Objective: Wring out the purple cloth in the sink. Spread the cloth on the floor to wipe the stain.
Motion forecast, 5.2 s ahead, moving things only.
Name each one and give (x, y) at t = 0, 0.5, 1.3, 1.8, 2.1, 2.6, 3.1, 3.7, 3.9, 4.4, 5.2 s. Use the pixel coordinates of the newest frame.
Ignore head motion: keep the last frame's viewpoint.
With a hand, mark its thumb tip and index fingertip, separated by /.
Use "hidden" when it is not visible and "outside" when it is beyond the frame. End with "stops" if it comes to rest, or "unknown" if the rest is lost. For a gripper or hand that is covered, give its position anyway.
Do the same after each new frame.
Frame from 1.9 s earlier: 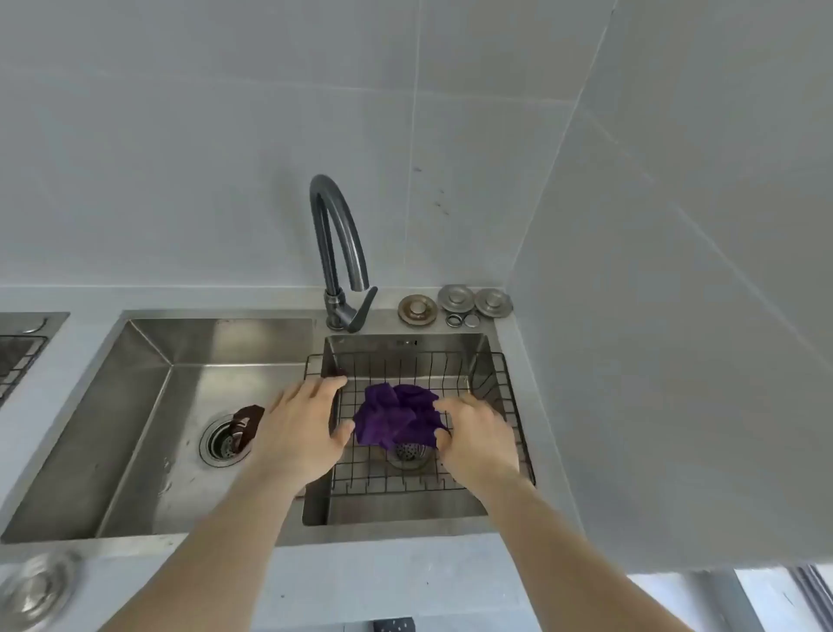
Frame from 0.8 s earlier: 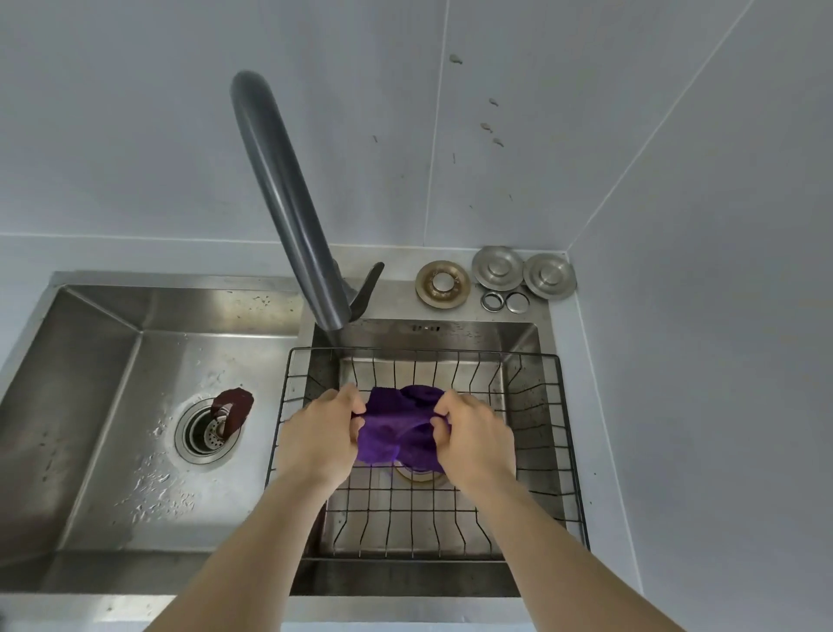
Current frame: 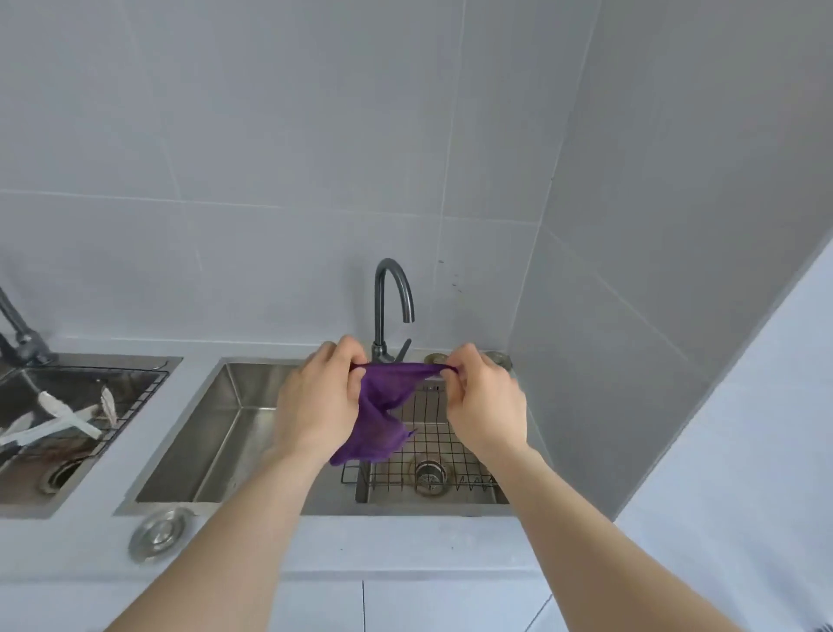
purple cloth: (381, 409) outside outside outside outside outside outside outside outside outside outside
left hand: (357, 366)/(357, 364) (314, 543)/(307, 551) outside outside outside outside outside outside outside outside outside
right hand: (450, 370)/(452, 372) (490, 518)/(491, 509) outside outside outside outside outside outside outside outside outside

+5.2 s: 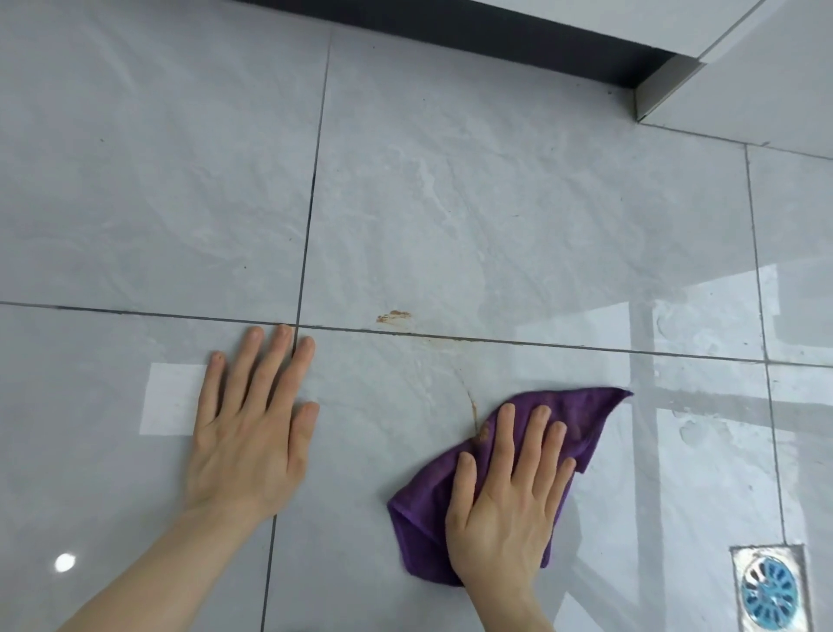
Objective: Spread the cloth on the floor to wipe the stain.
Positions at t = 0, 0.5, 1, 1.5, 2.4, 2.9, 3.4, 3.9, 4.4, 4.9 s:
purple cloth: (501, 472) (441, 402) (475, 479) (491, 421) (468, 359) (401, 319) (488, 408) (473, 421) (473, 442) (442, 419)
right hand: (470, 458)/(510, 415) (420, 378)/(446, 341) (486, 376)/(482, 368) (437, 411)/(482, 366) (445, 340)/(449, 315) (351, 323)/(357, 277) (445, 418)/(447, 367) (435, 481)/(446, 393) (477, 412)/(478, 413) (383, 436)/(400, 385)

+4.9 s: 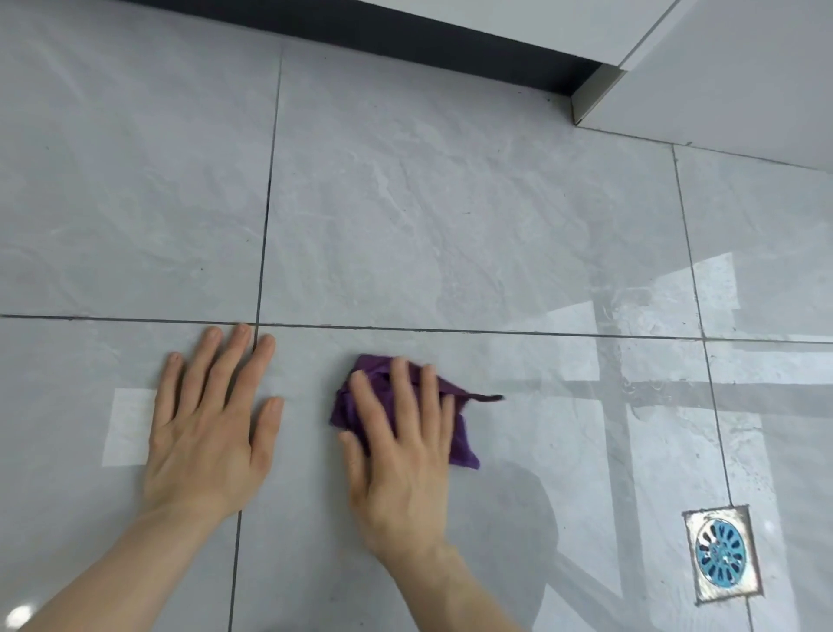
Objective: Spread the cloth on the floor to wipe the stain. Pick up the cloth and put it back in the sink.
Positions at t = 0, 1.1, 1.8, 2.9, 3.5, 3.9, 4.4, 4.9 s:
purple cloth: (404, 407) (401, 430) (406, 446) hidden hidden hidden hidden hidden
left hand: (268, 401)/(255, 339) (268, 401)/(256, 338) (386, 480)/(414, 407) unknown
right hand: (346, 426)/(361, 375) (383, 469)/(350, 417) (421, 477)/(414, 409) unknown

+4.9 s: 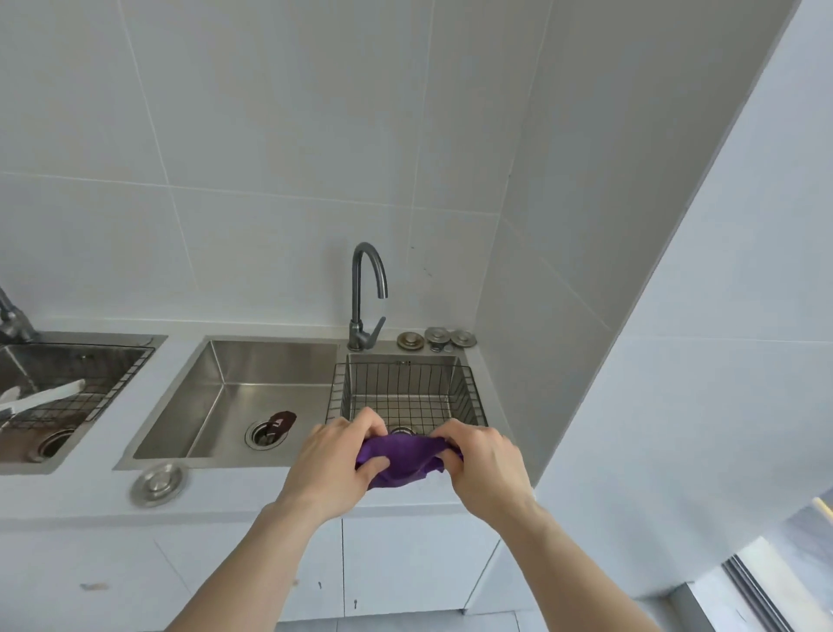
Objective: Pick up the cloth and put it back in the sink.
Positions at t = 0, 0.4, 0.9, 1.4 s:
purple cloth: (405, 457) (390, 400) (401, 379) (400, 401)
left hand: (390, 454)/(383, 437) (370, 384)/(368, 382) (365, 376)/(371, 371) (385, 416)/(386, 394)
right hand: (450, 451)/(433, 441) (428, 392)/(411, 386) (431, 372)/(425, 370) (416, 415)/(417, 395)

